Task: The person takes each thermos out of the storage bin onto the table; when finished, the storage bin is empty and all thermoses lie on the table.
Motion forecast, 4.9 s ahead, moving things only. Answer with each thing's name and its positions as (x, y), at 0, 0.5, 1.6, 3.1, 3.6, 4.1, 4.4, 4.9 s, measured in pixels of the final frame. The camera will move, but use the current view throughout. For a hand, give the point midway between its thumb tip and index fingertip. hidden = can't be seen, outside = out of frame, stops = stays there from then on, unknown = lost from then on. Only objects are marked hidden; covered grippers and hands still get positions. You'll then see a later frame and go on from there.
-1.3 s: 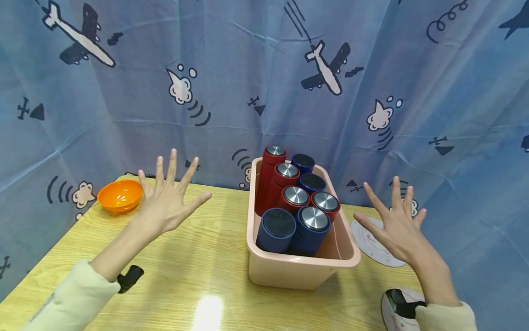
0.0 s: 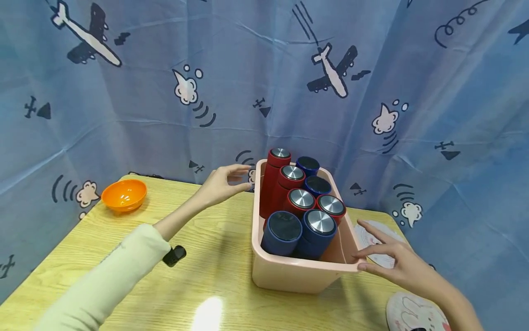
red thermos with steel lid: (272, 177) (272, 177) (272, 177) (278, 182) (278, 179) (277, 179) (279, 179) (281, 170)
left hand: (259, 176) (276, 163) (284, 156) (292, 164) (288, 157) (285, 157) (286, 158) (289, 147)
right hand: (363, 261) (365, 268) (366, 269) stops

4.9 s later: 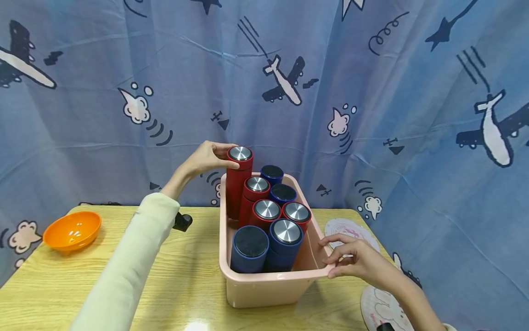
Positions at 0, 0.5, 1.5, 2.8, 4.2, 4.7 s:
red thermos with steel lid: (237, 181) (238, 164) (191, 154) (167, 210) (196, 199) (195, 196)
left hand: (248, 156) (245, 133) (196, 115) (178, 178) (205, 173) (204, 170)

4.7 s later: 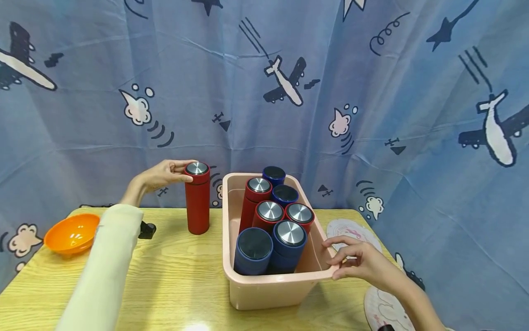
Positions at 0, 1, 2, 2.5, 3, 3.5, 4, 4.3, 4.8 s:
left hand: (206, 171) (189, 170) (176, 168) (190, 185) (214, 202) (238, 206) (245, 195) (253, 187) (263, 184)

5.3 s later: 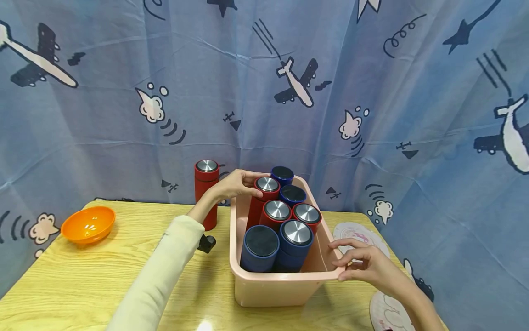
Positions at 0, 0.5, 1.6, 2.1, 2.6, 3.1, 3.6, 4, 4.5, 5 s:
red thermos with steel lid: (260, 202) (259, 202) (260, 203) (260, 204) (256, 203) (251, 197) (251, 184) (249, 167) (219, 164) (201, 181)
left hand: (275, 185) (276, 186) (275, 186) (275, 186) (270, 183) (260, 167) (258, 148) (254, 125) (226, 122) (206, 139)

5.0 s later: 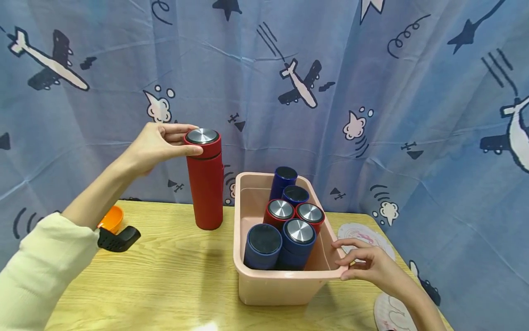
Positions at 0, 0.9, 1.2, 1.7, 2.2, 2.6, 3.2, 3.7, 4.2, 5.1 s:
red thermos with steel lid: (206, 180) (196, 210) (193, 217) (185, 219) (182, 218) (181, 209) (183, 200) (184, 196) stops
left hand: (211, 139) (203, 177) (199, 187) (190, 187) (186, 185) (185, 177) (187, 171) stops

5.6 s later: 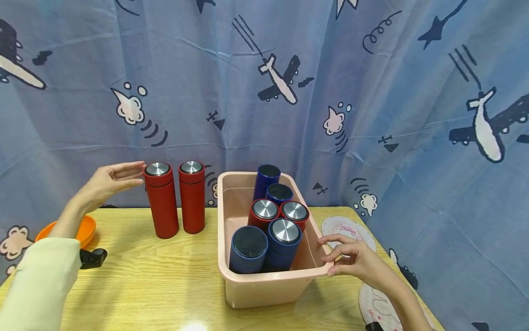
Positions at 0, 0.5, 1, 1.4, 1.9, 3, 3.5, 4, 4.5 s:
left hand: (154, 173) (147, 173) (160, 177) (200, 185) (249, 189) (268, 175) (271, 174) stops

